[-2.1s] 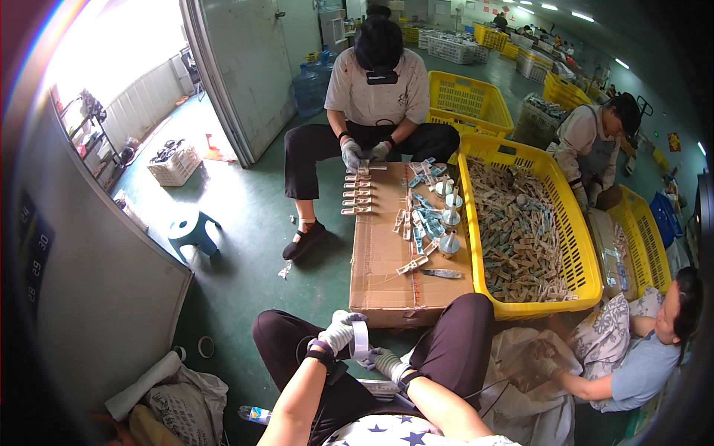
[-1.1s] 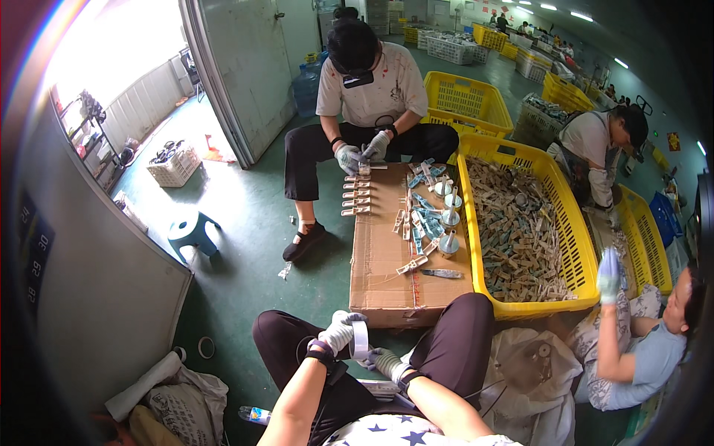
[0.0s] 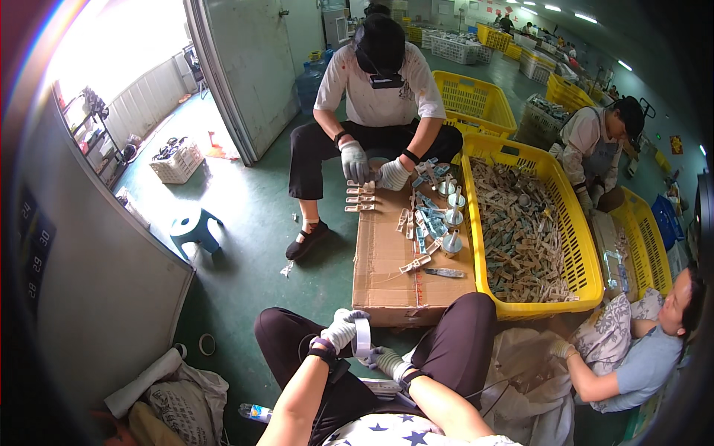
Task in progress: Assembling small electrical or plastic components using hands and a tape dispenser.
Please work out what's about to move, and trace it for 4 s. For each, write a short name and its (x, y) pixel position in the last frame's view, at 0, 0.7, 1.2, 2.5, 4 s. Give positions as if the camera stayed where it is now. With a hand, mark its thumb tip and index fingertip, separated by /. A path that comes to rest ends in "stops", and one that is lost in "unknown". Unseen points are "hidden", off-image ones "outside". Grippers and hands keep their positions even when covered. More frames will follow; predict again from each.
small knife with wrapped handle: (445, 272) (445, 272) (445, 272) (445, 272) (406, 293)
right hand: (370, 358)/(367, 357) (368, 356)/(367, 357) (369, 354)/(367, 356) (413, 302)/(416, 303) (410, 297)/(409, 294)

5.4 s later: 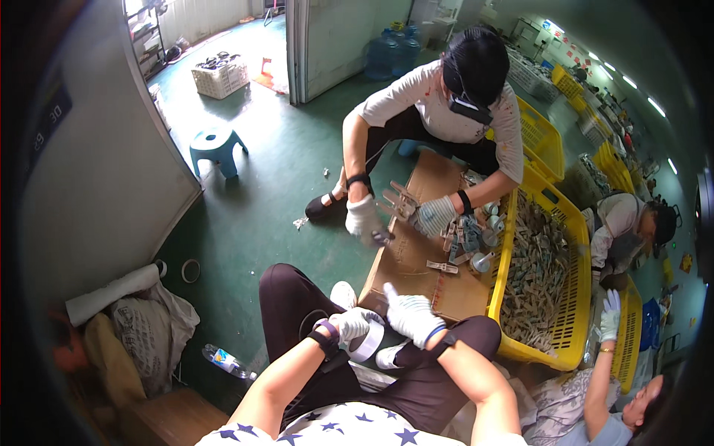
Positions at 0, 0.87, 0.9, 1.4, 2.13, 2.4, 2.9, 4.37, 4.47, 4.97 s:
roll of pale tape: (367, 339) (410, 274) (410, 268) (405, 288) (441, 263) (438, 260) (372, 314) (359, 311) (343, 309) (349, 306)
left hand: (366, 331)/(381, 325) (421, 241)/(425, 236) (420, 239)/(424, 232) (424, 185)/(406, 168) (428, 181)/(418, 177) (406, 186)/(415, 178) (393, 244)/(381, 232) (360, 304)/(366, 299) (352, 302)/(359, 298) (359, 300)/(360, 297)
right hand: (398, 306)/(395, 286) (404, 285)/(393, 278) (403, 281)/(392, 275) (402, 310)/(400, 295) (434, 289)/(431, 272) (425, 283)/(425, 268) (363, 319)/(356, 316) (363, 308)/(365, 302) (357, 304)/(360, 300) (347, 299)/(353, 298)

